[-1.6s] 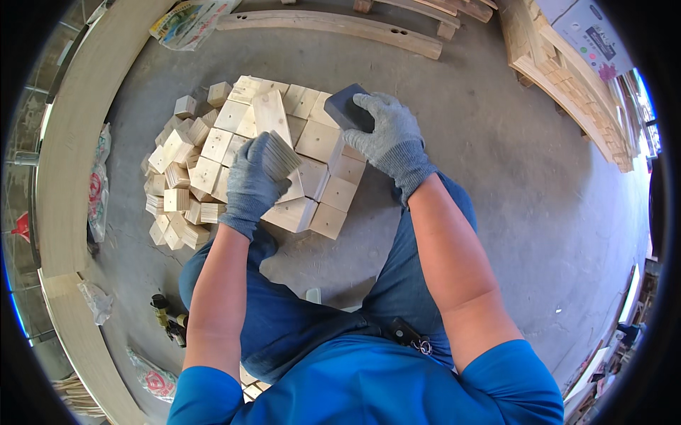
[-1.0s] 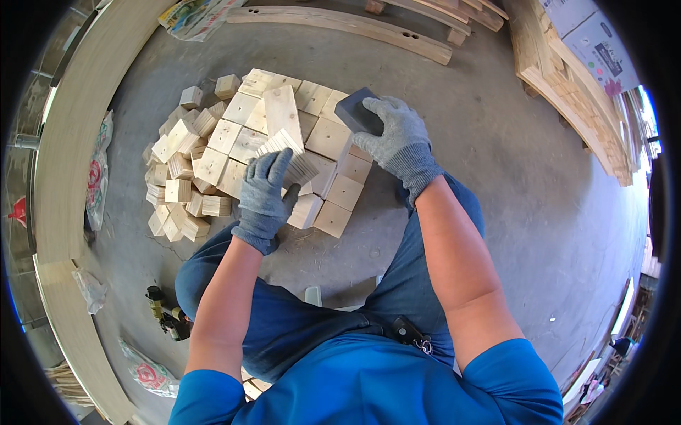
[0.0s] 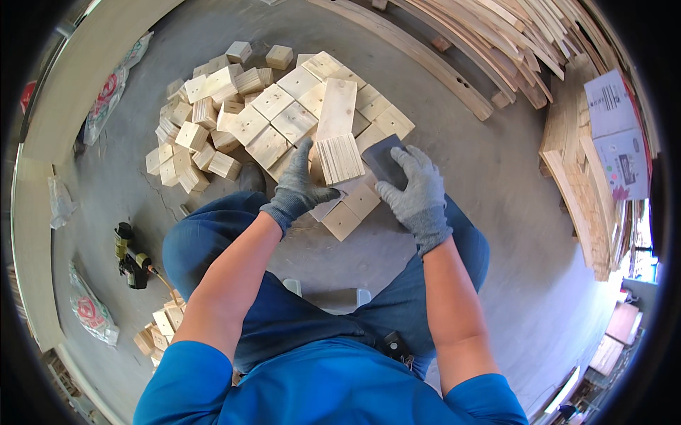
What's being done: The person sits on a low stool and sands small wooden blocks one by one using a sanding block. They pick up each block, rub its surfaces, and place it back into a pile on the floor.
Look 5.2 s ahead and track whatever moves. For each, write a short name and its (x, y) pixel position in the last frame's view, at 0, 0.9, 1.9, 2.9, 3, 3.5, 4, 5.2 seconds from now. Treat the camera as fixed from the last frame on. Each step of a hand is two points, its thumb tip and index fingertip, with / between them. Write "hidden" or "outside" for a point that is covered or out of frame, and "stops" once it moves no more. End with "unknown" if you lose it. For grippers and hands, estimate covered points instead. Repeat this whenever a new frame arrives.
dark sanding block: (387, 163) (351, 115) (341, 134) (339, 146) (349, 171) (332, 135) (350, 182) (372, 178)
left hand: (339, 196)/(306, 139) (349, 188)/(329, 144) stops
right hand: (383, 184)/(396, 152) (347, 134)/(356, 103) (335, 154)/(345, 121) (334, 168)/(342, 133) (343, 195)/(352, 159) (328, 158)/(334, 123) (346, 207)/(353, 172) (366, 201)/(378, 166)

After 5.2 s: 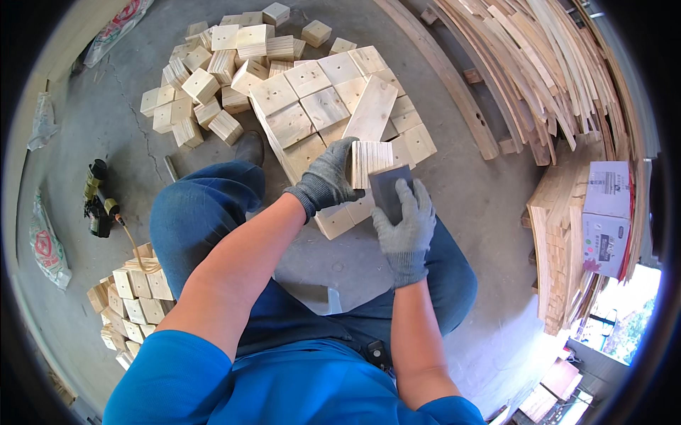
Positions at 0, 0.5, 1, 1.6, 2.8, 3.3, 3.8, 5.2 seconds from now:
dark sanding block: (392, 191) (402, 143) (394, 187) (377, 164) (438, 202) (439, 202) (435, 203) (384, 118)
small pale wooden block: (371, 165) (370, 166) (371, 164) (362, 166) (364, 160) (359, 144) (361, 154) (364, 156)
left hand: (363, 193)/(356, 143) (365, 192)/(357, 143) (360, 192)/(354, 141) (366, 193)/(355, 141) (351, 186)/(365, 128) (343, 168)/(364, 123) (342, 208)/(367, 172) (358, 185)/(349, 134)
right hand: (378, 212)/(402, 182) (387, 157)/(410, 133) (380, 207)/(404, 177) (364, 187)/(384, 152) (422, 220)/(449, 197) (423, 221)/(451, 198) (419, 220)/(445, 198) (378, 136)/(392, 107)

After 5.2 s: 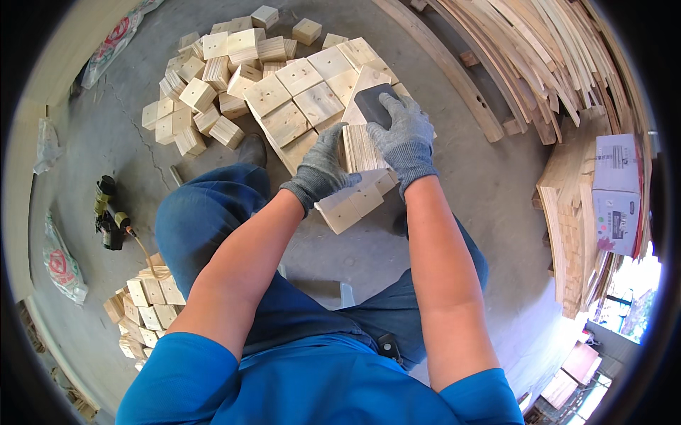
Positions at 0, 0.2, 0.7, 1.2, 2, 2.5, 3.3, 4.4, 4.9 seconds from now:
dark sanding block: (378, 107) (380, 138) (370, 136) (371, 160) (368, 126) (370, 156) (388, 174) (381, 123) (372, 167)
right hand: (373, 126)/(385, 96) (373, 161)/(386, 129) (364, 157)/(375, 124) (362, 182)/(374, 149) (359, 147)/(372, 116) (363, 179)/(373, 145) (379, 196)/(396, 162) (373, 141)/(388, 111) (362, 189)/(377, 154)

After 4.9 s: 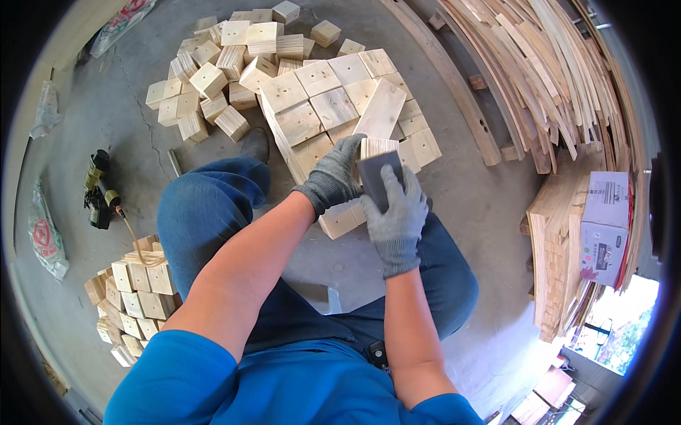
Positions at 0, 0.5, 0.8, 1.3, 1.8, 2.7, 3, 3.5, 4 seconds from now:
dark sanding block: (381, 178) (381, 128) (381, 144) (420, 221) (455, 218) (468, 230) (478, 246) (495, 263) (496, 267)
small pale wooden block: (378, 152) (366, 163) (364, 163) (376, 159) (359, 146) (334, 233) (373, 239) (399, 201) (380, 198)
left hand: (375, 187)/(364, 138) (371, 189)/(361, 137) (372, 188)/(362, 138) (365, 188)/(359, 136) (363, 175)/(351, 128) (337, 237)/(323, 212) (365, 256)/(365, 211) (389, 204)/(406, 190) (370, 190)/(388, 184)
right hand: (368, 199)/(388, 167) (369, 148)/(386, 118) (369, 163)/(387, 134) (403, 238)/(429, 212) (437, 228)/(466, 212) (454, 237)/(479, 225) (475, 249)/(489, 239) (502, 267)/(496, 249) (502, 274)/(494, 254)

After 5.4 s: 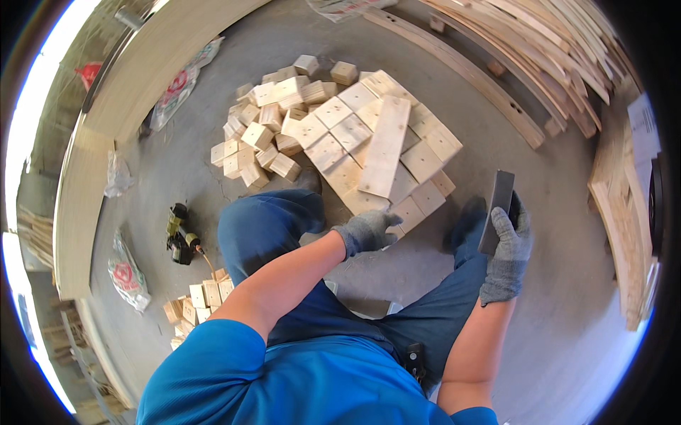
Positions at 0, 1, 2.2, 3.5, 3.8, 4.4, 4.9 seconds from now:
dark sanding block: (497, 210) (466, 194) (467, 196) (467, 209) (460, 206) (415, 196) (393, 157)
small pale wooden block: (287, 92) (287, 92) (289, 88) (379, 165) (380, 167) (388, 168) (385, 170)
left hand: (390, 238)/(396, 220) (277, 143)/(267, 133) (286, 99)/(280, 72) (379, 190)/(359, 144) (378, 199)/(354, 145) (391, 197)/(371, 147) (394, 196)/(378, 150)
right hand: (496, 210)/(507, 192) (463, 193)/(476, 175) (462, 196)/(478, 187) (460, 209)/(479, 189) (450, 208)/(471, 186) (407, 220)/(423, 186) (389, 178)/(395, 148)

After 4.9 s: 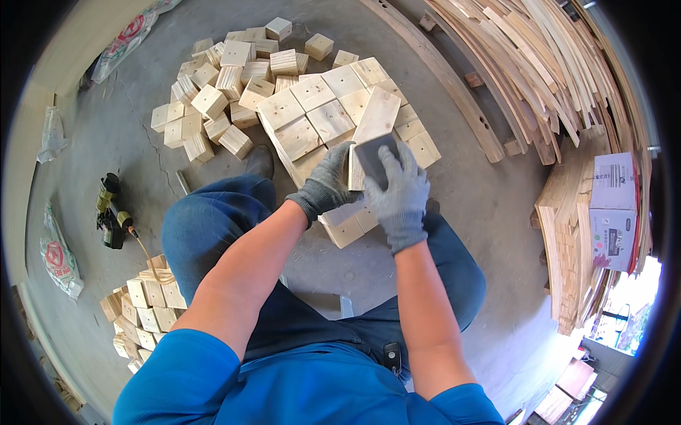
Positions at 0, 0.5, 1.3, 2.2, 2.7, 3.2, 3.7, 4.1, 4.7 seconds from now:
dark sanding block: (378, 159) (384, 174) (388, 147) (376, 145) (364, 167) (368, 172) (367, 144) (374, 175) (370, 134)
right hand: (369, 181)/(382, 151) (373, 191)/(390, 160) (376, 164)/(394, 135) (367, 163)/(384, 134) (359, 190)/(370, 157) (360, 194)/(374, 160) (361, 162)/(373, 132) (363, 195)/(379, 163) (363, 155)/(377, 125)

